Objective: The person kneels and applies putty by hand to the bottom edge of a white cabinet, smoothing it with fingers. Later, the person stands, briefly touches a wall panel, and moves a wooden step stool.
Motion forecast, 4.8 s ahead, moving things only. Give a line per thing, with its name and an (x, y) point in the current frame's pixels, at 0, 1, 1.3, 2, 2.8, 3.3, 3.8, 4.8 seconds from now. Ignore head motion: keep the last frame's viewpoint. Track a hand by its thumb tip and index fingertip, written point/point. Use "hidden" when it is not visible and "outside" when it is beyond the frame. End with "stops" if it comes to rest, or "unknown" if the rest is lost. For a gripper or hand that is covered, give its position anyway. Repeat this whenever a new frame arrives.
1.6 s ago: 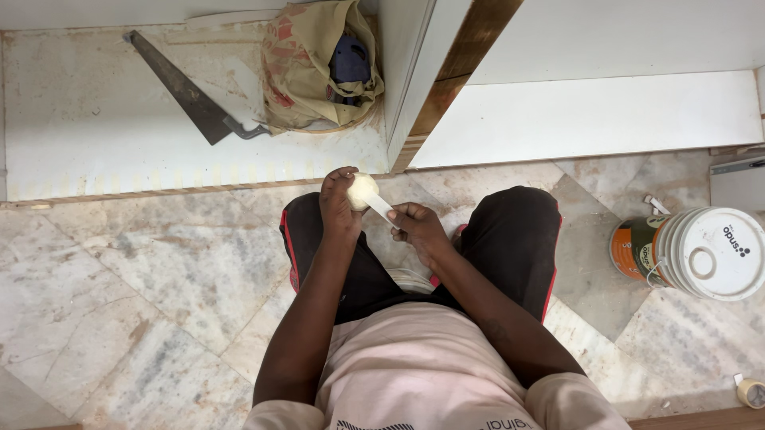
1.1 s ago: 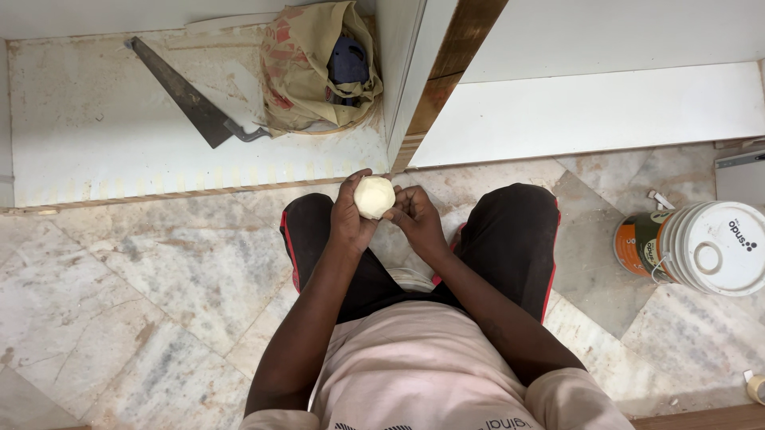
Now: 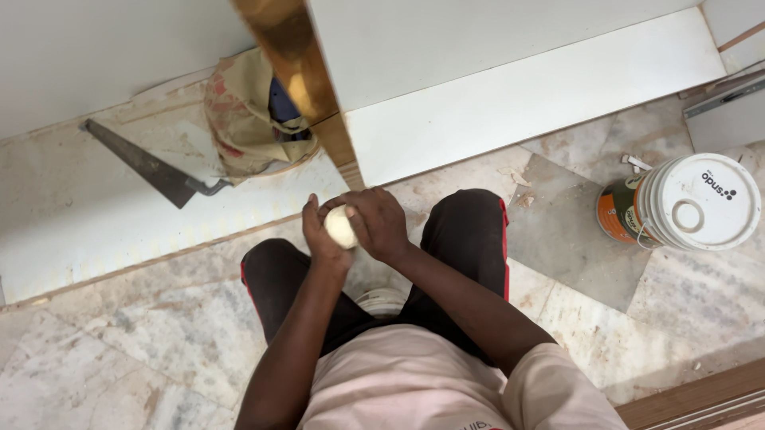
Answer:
ball of wadded masking tape: (342, 227) (356, 213) (361, 214) (361, 213) (355, 217) (347, 218) (322, 223) (257, 201)
left hand: (308, 197)/(342, 199) (333, 190)/(355, 192) (341, 192)/(363, 195) (340, 193)/(359, 194) (334, 198)/(352, 198) (330, 205)/(341, 201) (304, 210)/(315, 199) (215, 204)/(241, 181)
right hand: (351, 210)/(348, 198) (355, 150)/(350, 142) (354, 150)/(349, 145) (353, 138)/(350, 138) (357, 146)/(354, 134) (367, 157)/(365, 155) (361, 193)/(361, 190) (290, 205)/(289, 191)

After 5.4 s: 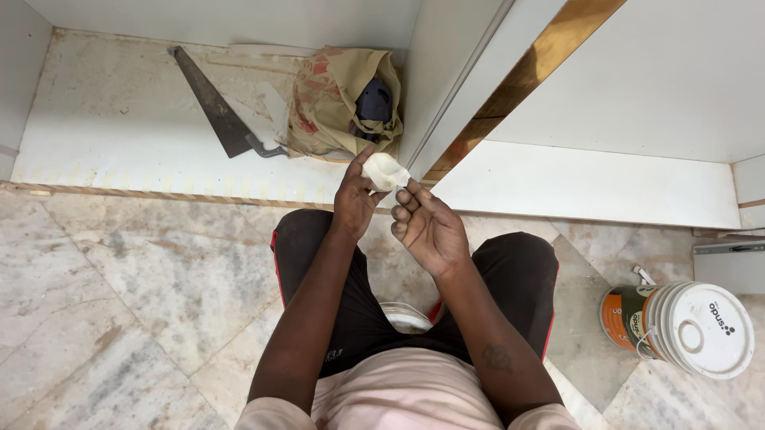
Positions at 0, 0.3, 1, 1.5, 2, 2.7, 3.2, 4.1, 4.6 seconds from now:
ball of wadded masking tape: (381, 171) (382, 170) (377, 182) (380, 192) (379, 187) (393, 195) (436, 209) (577, 202) outside
left hand: (373, 177)/(372, 148) (388, 181)/(375, 147) (360, 166)/(369, 160) (368, 174)/(376, 163) (364, 169)/(371, 154) (384, 175)/(395, 172) (425, 177)/(437, 185) (584, 172)/(582, 192) outside
right hand: (426, 194)/(410, 184) (429, 197)/(410, 188) (405, 209)/(406, 215) (395, 209)/(395, 218) (403, 207)/(400, 212) (407, 213)/(419, 205) (441, 228)/(456, 210) (592, 195)/(617, 173) outside

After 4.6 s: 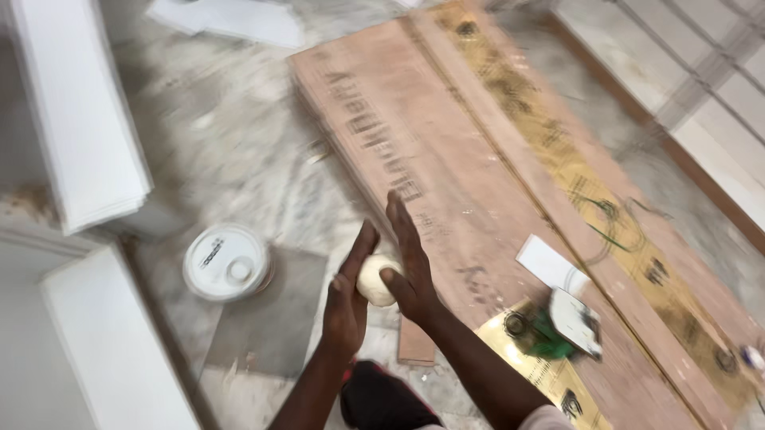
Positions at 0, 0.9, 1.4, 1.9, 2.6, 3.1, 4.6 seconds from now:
ball of wadded masking tape: (379, 279) outside outside outside outside outside outside
left hand: (333, 278)/(359, 229) outside outside outside outside outside outside
right hand: (385, 273)/(397, 207) outside outside outside outside outside outside

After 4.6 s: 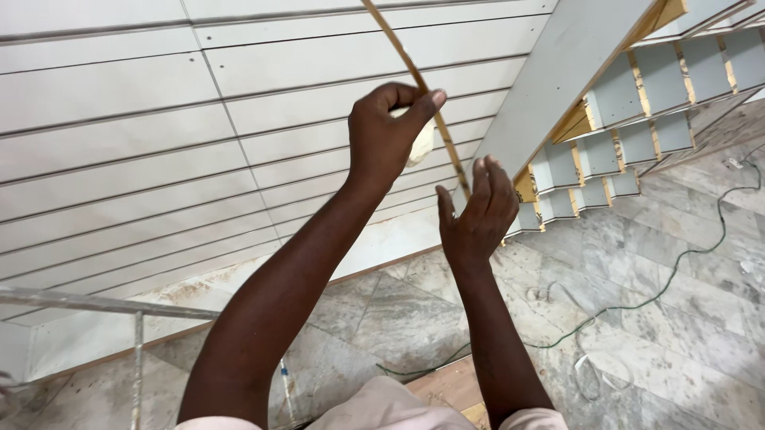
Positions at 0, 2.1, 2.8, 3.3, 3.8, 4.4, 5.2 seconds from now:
ball of wadded masking tape: (417, 137) hidden hidden hidden outside (383, 65) (361, 136)
long gold and white trim strip: (424, 91) hidden hidden hidden hidden outside (263, 89)
left hand: (440, 96)/(428, 104) outside outside outside outside (401, 42)/(366, 14) (365, 104)/(313, 106)

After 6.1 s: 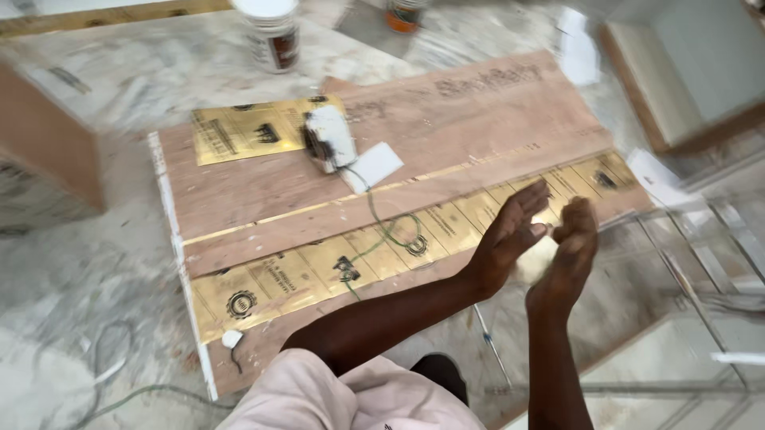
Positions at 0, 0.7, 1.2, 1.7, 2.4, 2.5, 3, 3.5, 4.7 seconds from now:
ball of wadded masking tape: (537, 257) (426, 92) (283, 46) outside outside outside outside outside hidden
left hand: (541, 229)/(544, 190) (391, 57)/(398, 46) (249, 38)/(280, 39) outside outside outside outside outside outside
right hand: (578, 245)/(588, 206) (436, 54)/(425, 30) (268, 14)/outside outside outside outside outside outside outside

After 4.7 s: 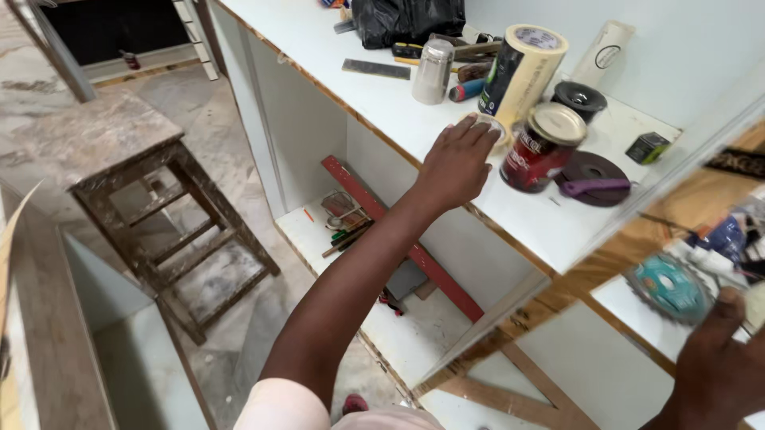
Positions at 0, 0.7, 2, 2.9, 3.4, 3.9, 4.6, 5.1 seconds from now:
masking tape roll: (488, 131) (221, 123) (64, 254) (230, 385) outside outside outside outside
wooden step stool: (165, 213) (165, 213) (203, 221) (290, 307) (319, 333) (358, 370) outside outside
left hand: (485, 169)/(493, 142) (231, 136)/(233, 124) (103, 210)/(76, 221) (244, 373)/(254, 373) outside outside outside outside
right hand: (720, 308)/(749, 312) (354, 199)/(354, 199) (205, 152)/(224, 158) (322, 237)/(318, 262) (368, 285)/(360, 303) (417, 327)/(406, 345) (469, 392)/(452, 410) outside

